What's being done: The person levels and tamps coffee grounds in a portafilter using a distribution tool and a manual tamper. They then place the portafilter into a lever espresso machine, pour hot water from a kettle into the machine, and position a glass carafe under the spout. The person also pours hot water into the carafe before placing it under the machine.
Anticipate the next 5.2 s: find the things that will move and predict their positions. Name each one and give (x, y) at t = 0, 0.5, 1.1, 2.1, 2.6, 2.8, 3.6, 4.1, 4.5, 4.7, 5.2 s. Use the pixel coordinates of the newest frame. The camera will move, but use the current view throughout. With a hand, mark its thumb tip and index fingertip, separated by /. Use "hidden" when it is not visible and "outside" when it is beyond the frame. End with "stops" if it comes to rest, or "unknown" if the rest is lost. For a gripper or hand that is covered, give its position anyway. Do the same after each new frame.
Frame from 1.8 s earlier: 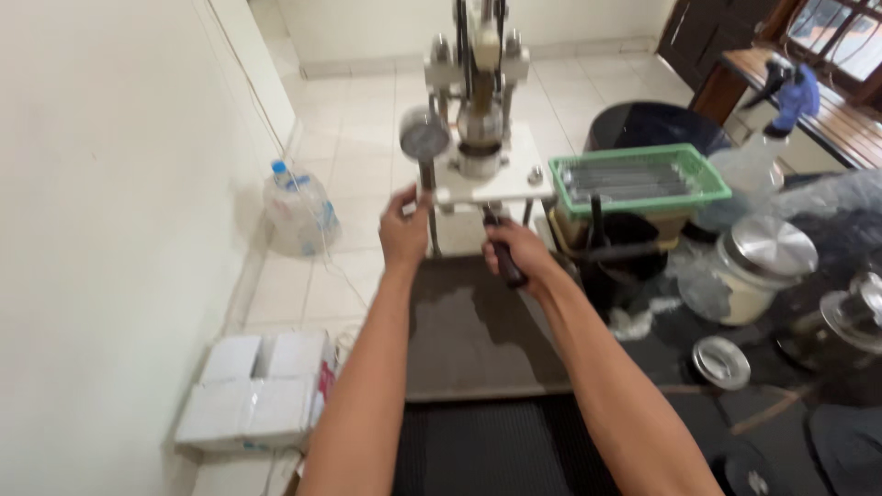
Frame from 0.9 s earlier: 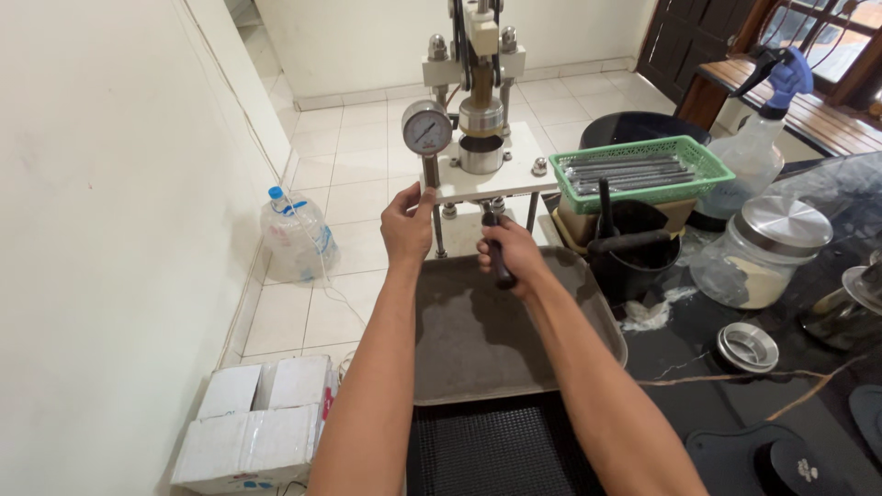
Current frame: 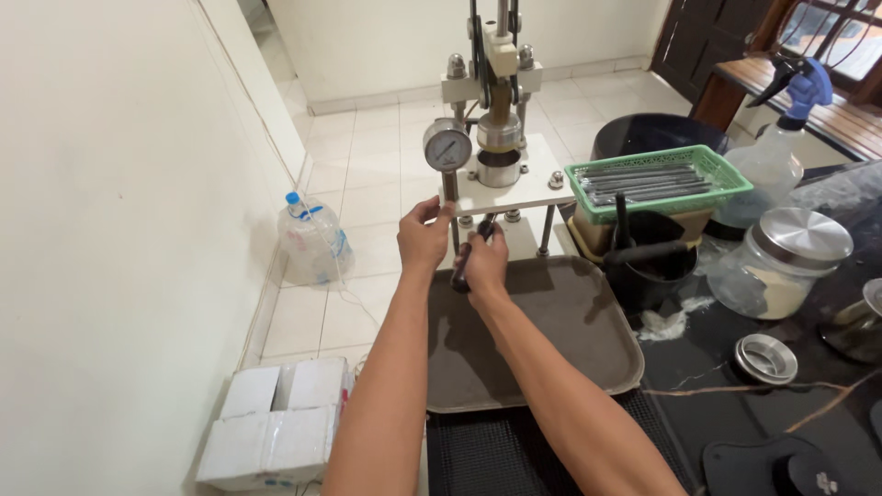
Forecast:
portafilter with dark brown handle: (473, 249) (500, 248) (515, 247) (511, 244) stops
black espresso machine lever: (493, 19) (493, 19) (493, 19) (493, 19) (493, 19) (493, 19) outside outside outside outside hidden
left hand: (451, 202)/(437, 198) (452, 200)/(439, 197) (450, 202)/(439, 199) (444, 206)/(436, 203) (457, 225)/(444, 220) (453, 266)/(455, 280) (500, 222)/(478, 187) (493, 222)/(480, 190) (536, 171)/(521, 150) (662, 119)/(643, 97) outside
right hand: (471, 234)/(479, 220) (492, 237)/(494, 221) (502, 242)/(501, 237) (524, 238)/(505, 249) (581, 274)/(564, 288) (651, 266)/(632, 283) outside outside (640, 125)/(631, 117) outside outside

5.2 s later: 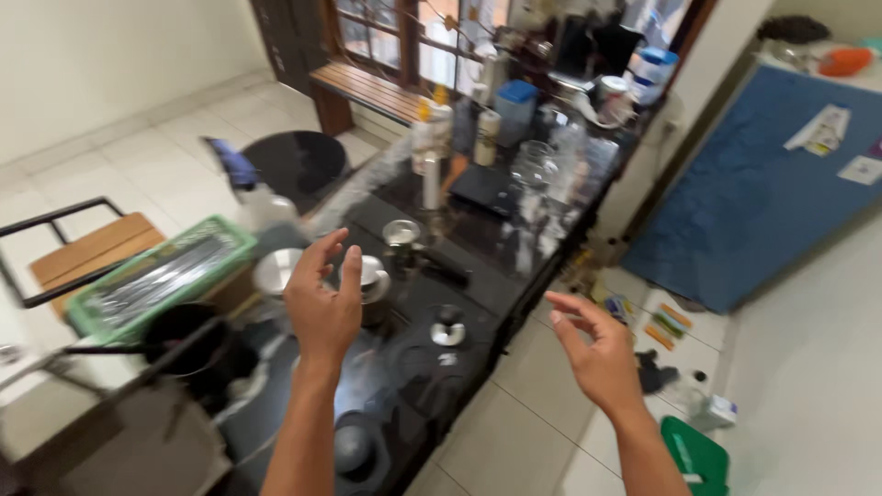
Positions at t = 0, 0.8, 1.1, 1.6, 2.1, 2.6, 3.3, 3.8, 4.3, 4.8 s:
steel gooseneck kettle: (466, 121) (466, 121) (466, 121) (466, 121) (459, 119) (474, 106) (519, 79) (507, 69) (470, 112) (392, 169)
left hand: (355, 256)/(344, 236) (528, 107)/(517, 103) (555, 82)/(543, 80) (533, 43)/(520, 40) (514, 66)/(501, 67) (509, 71)/(496, 71) (509, 77)/(497, 77) (506, 82)/(492, 83) (466, 162)/(444, 160) (445, 350)/(417, 355)
right hand: (557, 319)/(553, 299) (664, 148)/(659, 146) (648, 75)/(639, 77) (546, 37)/(542, 45) (510, 47)/(508, 65) (530, 32)/(527, 46) outside/(594, 17) (575, 5)/(582, 26) (554, 45)/(563, 70) (515, 74)/(528, 102)

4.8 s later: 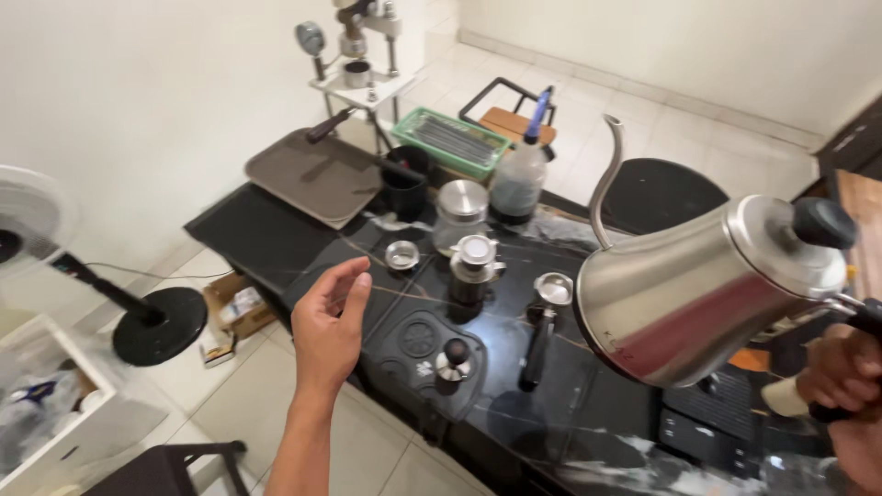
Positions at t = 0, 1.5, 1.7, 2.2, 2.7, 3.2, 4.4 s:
steel gooseneck kettle: (703, 289) (347, 144) (340, 150) (327, 138) (331, 127) (336, 118) (338, 109)
left hand: (364, 280)/(365, 266) (238, 103)/(243, 101) (268, 108)/(272, 105) (302, 152)/(312, 126) stops
right hand: (881, 338)/(848, 383) (336, 110)/(328, 139) (327, 109)/(316, 135) (304, 91)/(293, 115) (307, 75)/(296, 102) (313, 58)/(305, 85) (312, 43)/(311, 69)

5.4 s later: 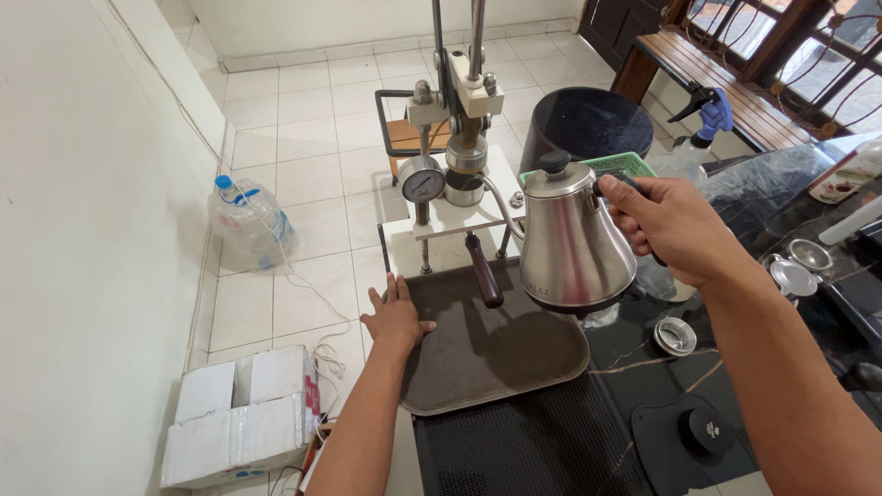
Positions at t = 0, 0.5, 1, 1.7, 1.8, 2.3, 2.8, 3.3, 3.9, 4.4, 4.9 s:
steel gooseneck kettle: (572, 237) (575, 235) (564, 258) (600, 314) (605, 322) (660, 350) (726, 361) outside outside outside outside
left hand: (434, 328)/(396, 276) (433, 327)/(395, 274) (432, 328)/(393, 275) (437, 329)/(407, 285) (448, 334)/(422, 294) (507, 347)/(471, 311) (531, 356)/(518, 341) (773, 364)/(758, 382) outside (877, 306)/(827, 311) (843, 278)/(809, 285)
right hand: (608, 180)/(612, 217) (608, 177)/(614, 212) (620, 228)/(624, 263) (693, 331)/(681, 365) (704, 343)/(692, 377) (762, 381)/(747, 418) (871, 421)/(841, 448) outside outside outside outside

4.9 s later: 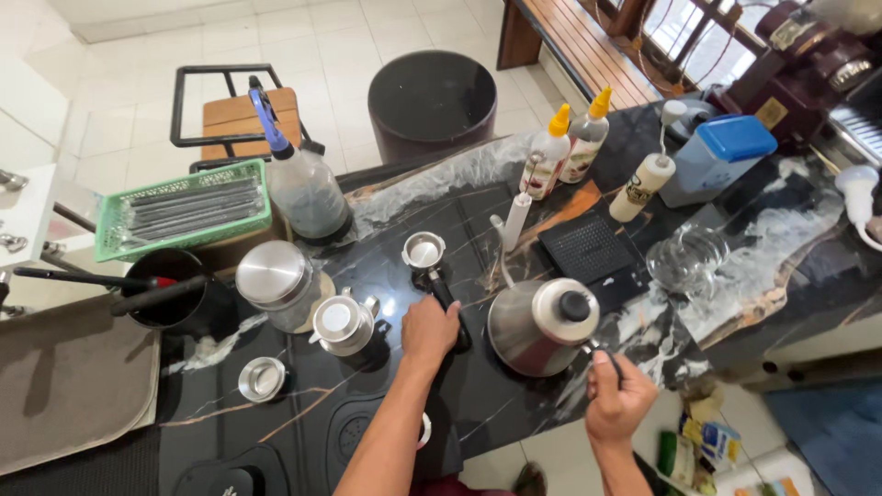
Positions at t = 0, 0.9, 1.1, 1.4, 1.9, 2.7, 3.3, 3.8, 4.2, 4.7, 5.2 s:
steel gooseneck kettle: (542, 327) (513, 321) (513, 321) (513, 321) (513, 321) hidden hidden hidden hidden hidden hidden
left hand: (458, 305)/(435, 311) (371, 413)/(376, 411) (297, 439)/(311, 440) outside outside outside outside outside outside outside outside
right hand: (604, 356)/(593, 376) (615, 367)/(623, 354) (541, 385)/(538, 378) (354, 428)/(363, 418) outside/(149, 483) (23, 419)/(55, 389) (37, 407)/(68, 372) (30, 406)/(65, 371) (33, 409)/(65, 374) (30, 413)/(54, 376) (36, 414)/(61, 377)

